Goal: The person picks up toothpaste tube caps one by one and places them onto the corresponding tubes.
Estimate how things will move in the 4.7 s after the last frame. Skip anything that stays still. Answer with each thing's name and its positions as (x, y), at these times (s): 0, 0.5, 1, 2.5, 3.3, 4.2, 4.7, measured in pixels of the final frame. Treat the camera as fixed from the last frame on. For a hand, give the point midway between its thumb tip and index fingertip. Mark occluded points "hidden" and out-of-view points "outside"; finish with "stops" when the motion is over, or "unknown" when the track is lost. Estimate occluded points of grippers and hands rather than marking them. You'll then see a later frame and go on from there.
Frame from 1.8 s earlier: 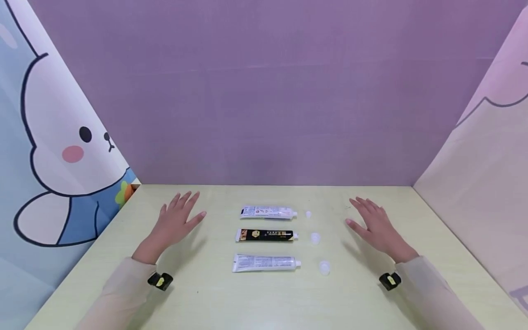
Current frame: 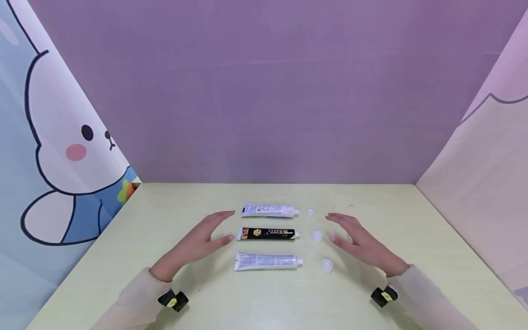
left hand: (232, 225) (237, 230) (245, 238) (265, 252) (263, 258) (262, 263) (260, 266)
right hand: (328, 228) (325, 234) (321, 244) (326, 264) (325, 264) (324, 267) (325, 262)

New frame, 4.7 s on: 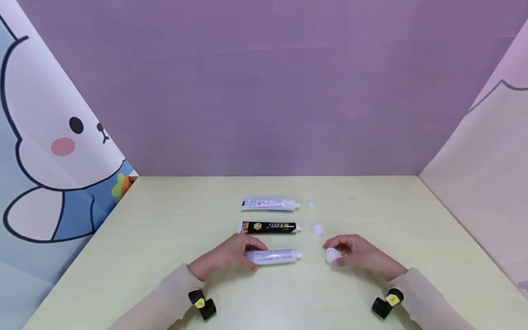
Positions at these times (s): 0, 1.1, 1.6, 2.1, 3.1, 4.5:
white toothpaste tube with gray text: (268, 257) (269, 250) (272, 248) (275, 248) stops
large white toothpaste cap: (332, 256) (329, 249) (327, 249) (322, 247) (317, 246) (313, 245)
left hand: (260, 262) (261, 256) (265, 254) (267, 254) (270, 253) (272, 251)
right hand: (328, 258) (328, 255) (326, 255) (322, 252) (315, 250) (309, 249)

